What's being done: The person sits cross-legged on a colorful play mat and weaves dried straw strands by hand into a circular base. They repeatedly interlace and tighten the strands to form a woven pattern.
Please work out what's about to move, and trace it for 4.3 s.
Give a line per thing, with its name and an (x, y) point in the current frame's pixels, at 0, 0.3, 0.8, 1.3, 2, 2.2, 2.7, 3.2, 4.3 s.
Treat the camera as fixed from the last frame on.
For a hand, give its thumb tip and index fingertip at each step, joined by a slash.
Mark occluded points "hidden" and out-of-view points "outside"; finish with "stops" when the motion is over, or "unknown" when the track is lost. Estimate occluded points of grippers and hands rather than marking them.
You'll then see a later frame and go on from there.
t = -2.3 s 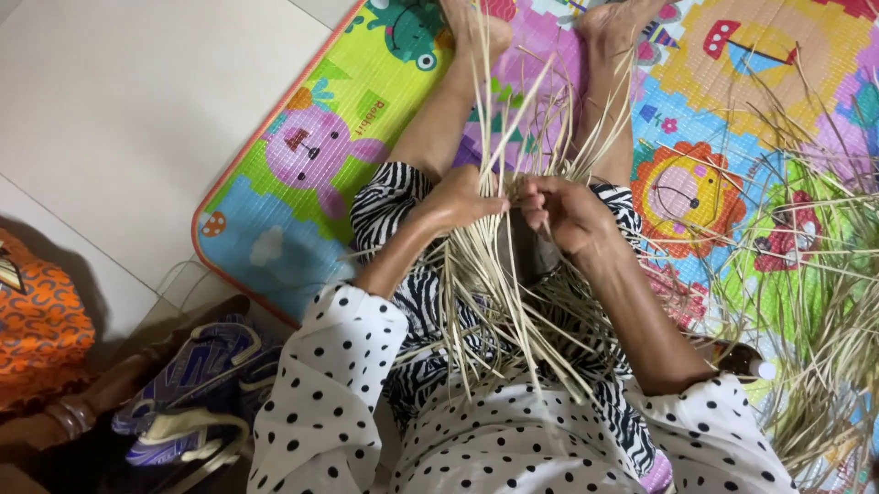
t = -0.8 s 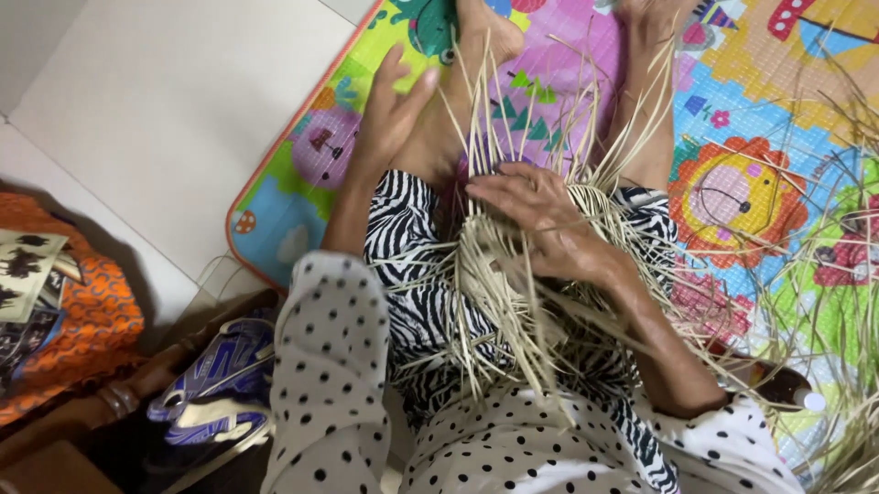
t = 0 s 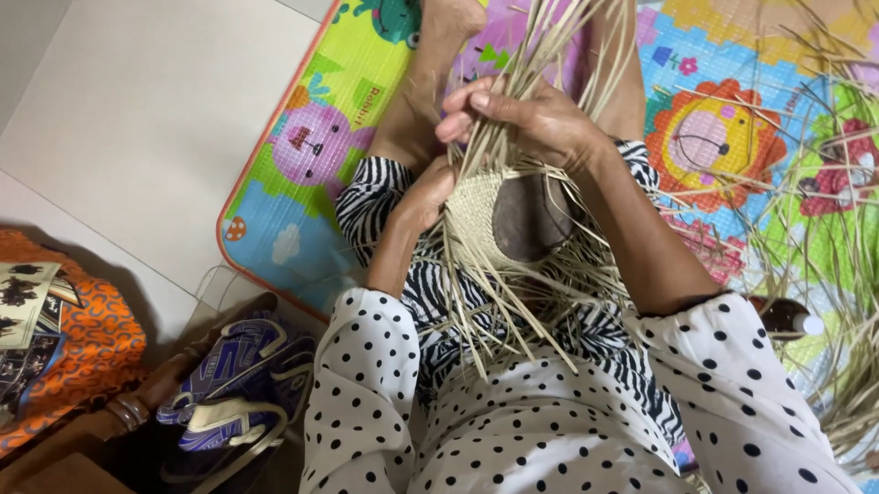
partly woven straw basket on a round form: (519, 220) (503, 197) (499, 172) (524, 184) (542, 188) (532, 191) (530, 188) (531, 188) (503, 191)
left hand: (481, 154)/(492, 164) (489, 155)/(502, 160) (488, 150)/(491, 144) (492, 144)/(493, 163) (454, 262)/(426, 175) (465, 248)/(460, 193) (446, 274)/(448, 262) (462, 240)/(443, 219) (388, 229)/(426, 199)
right hand: (473, 104)/(448, 108) (468, 82)/(439, 91) (472, 82)/(440, 94) (491, 329)/(474, 327) (598, 236)/(617, 177) (461, 312)/(445, 284) (556, 266)/(550, 256) (558, 266)/(552, 259) (472, 368)/(475, 307)

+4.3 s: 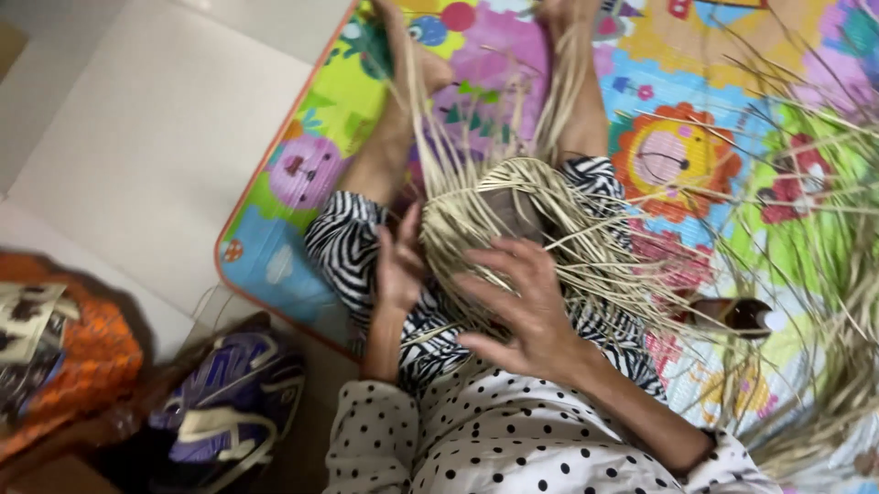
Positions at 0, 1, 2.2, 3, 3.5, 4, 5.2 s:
single long straw strand: hidden hidden hidden (348, 115) (163, 104) hidden (524, 85)
left hand: (379, 228)/(415, 203) (373, 146)/(342, 124) (362, 147)/(369, 115) (407, 111)/(442, 129) outside (427, 68)/(462, 38) (292, 119)/(293, 135)
right hand: (453, 338)/(453, 279) (705, 288)/(714, 279) (755, 158)/(748, 173) (478, 127)/(474, 129) (643, 110)/(638, 113) (518, 37)/(514, 3) unknown

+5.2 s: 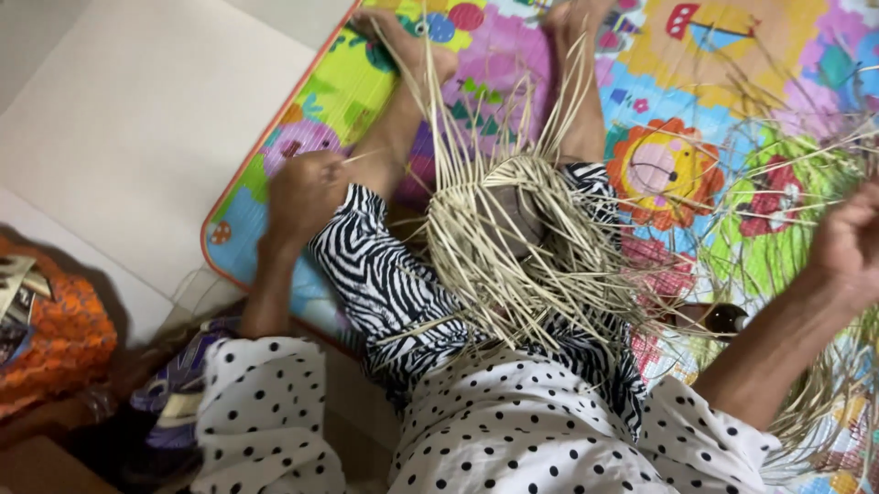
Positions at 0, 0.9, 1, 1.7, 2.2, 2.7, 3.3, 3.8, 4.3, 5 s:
partly woven straw basket on a round form: (505, 226) (505, 226) (505, 226) (505, 226) (505, 226) (505, 226) (503, 261) (509, 262) (505, 259) (512, 261)
single long straw strand: (584, 158) (529, 191) (529, 183) (514, 230) (458, 234) (467, 233) (421, 236) (391, 241) (424, 225) (497, 210)
left hand: (349, 170)/(348, 185) (370, 209)/(378, 212) (301, 187)/(311, 188) (500, 226)/(504, 225) (374, 195)/(375, 191) (452, 236)/(455, 237) (374, 256)/(380, 266) (304, 272)/(307, 279) (376, 218)/(379, 211) (452, 221)/(451, 218)

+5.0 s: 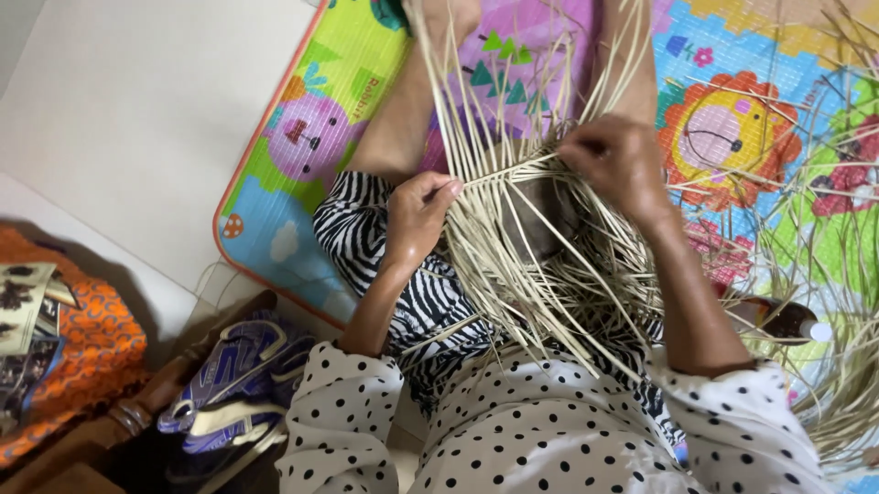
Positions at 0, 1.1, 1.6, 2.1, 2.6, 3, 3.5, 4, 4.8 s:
single long straw strand: (511, 169) (503, 194) hidden hidden hidden hidden hidden hidden hidden
left hand: (460, 184)/(459, 179) (475, 199)/(468, 200) (499, 189)/(487, 189) (511, 186)/(493, 190) (510, 190)/(491, 194) (510, 180)/(478, 192) (501, 177)/(471, 191) (495, 178)/(492, 180) (506, 178)/(490, 187)
right hand: (562, 151)/(565, 142) (515, 190)/(519, 182) (520, 189)/(525, 175) (517, 196)/(513, 182) (509, 187)/(506, 182) (502, 187)/(499, 176) (530, 180)/(525, 151) (527, 184)/(525, 163) (515, 190)/(522, 162)

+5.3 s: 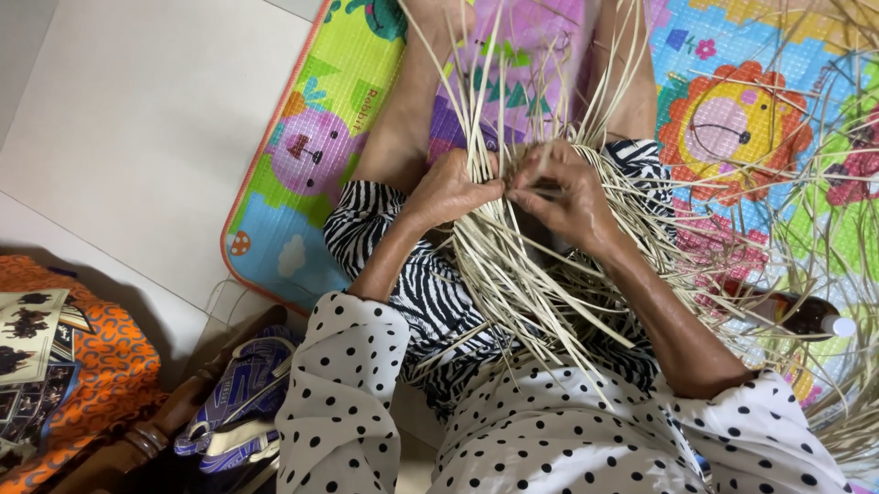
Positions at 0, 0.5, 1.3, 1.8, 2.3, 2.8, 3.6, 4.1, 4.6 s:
partly woven straw basket on a round form: (533, 231) (531, 229) (528, 220) (529, 214) (549, 211) (547, 211) (545, 223) (546, 207) (548, 196)
left hand: (502, 189)/(487, 196) (512, 187)/(496, 195) (516, 179)/(495, 179) (504, 172)/(481, 184) (513, 162)/(481, 180) (514, 162)/(479, 171) (507, 176)/(481, 193) (484, 167)/(472, 178) (485, 168)/(486, 175)
right hand: (510, 194)/(517, 187) (519, 192)/(512, 185) (520, 182)/(525, 173) (511, 231)/(517, 236) (687, 352)/(666, 373) (757, 433)/(716, 413) outside (532, 218)/(523, 205) (515, 203)/(513, 158)

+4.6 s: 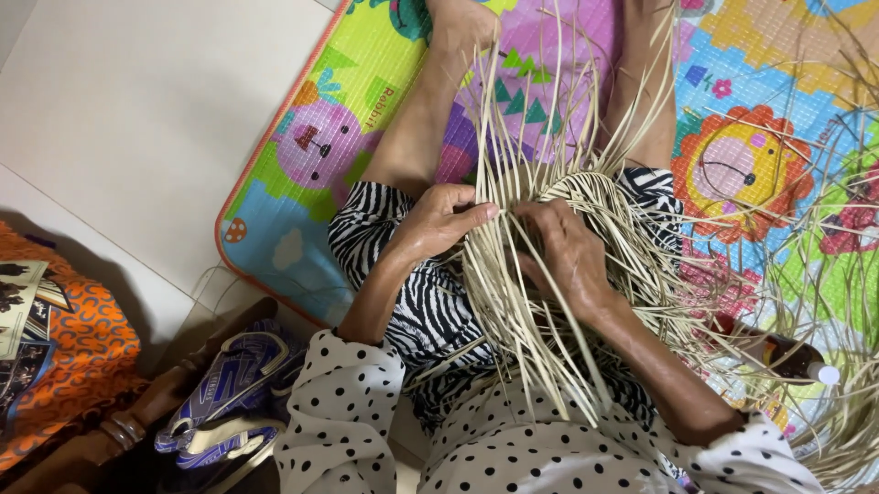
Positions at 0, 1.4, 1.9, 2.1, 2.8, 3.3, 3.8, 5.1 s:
left hand: (487, 210)/(487, 216) (489, 208)/(489, 204) (488, 207)/(488, 204) (487, 207)/(486, 206) (485, 207)/(479, 212) (496, 210)/(490, 220) (491, 213)/(494, 211) (501, 195)/(496, 203)
right hand: (514, 251)/(517, 209) (534, 265)/(538, 264) (538, 256)/(522, 240) (548, 258)/(524, 244) (509, 224)/(513, 195) (499, 213)/(499, 204) (503, 206)/(499, 196) (501, 206)/(508, 198)

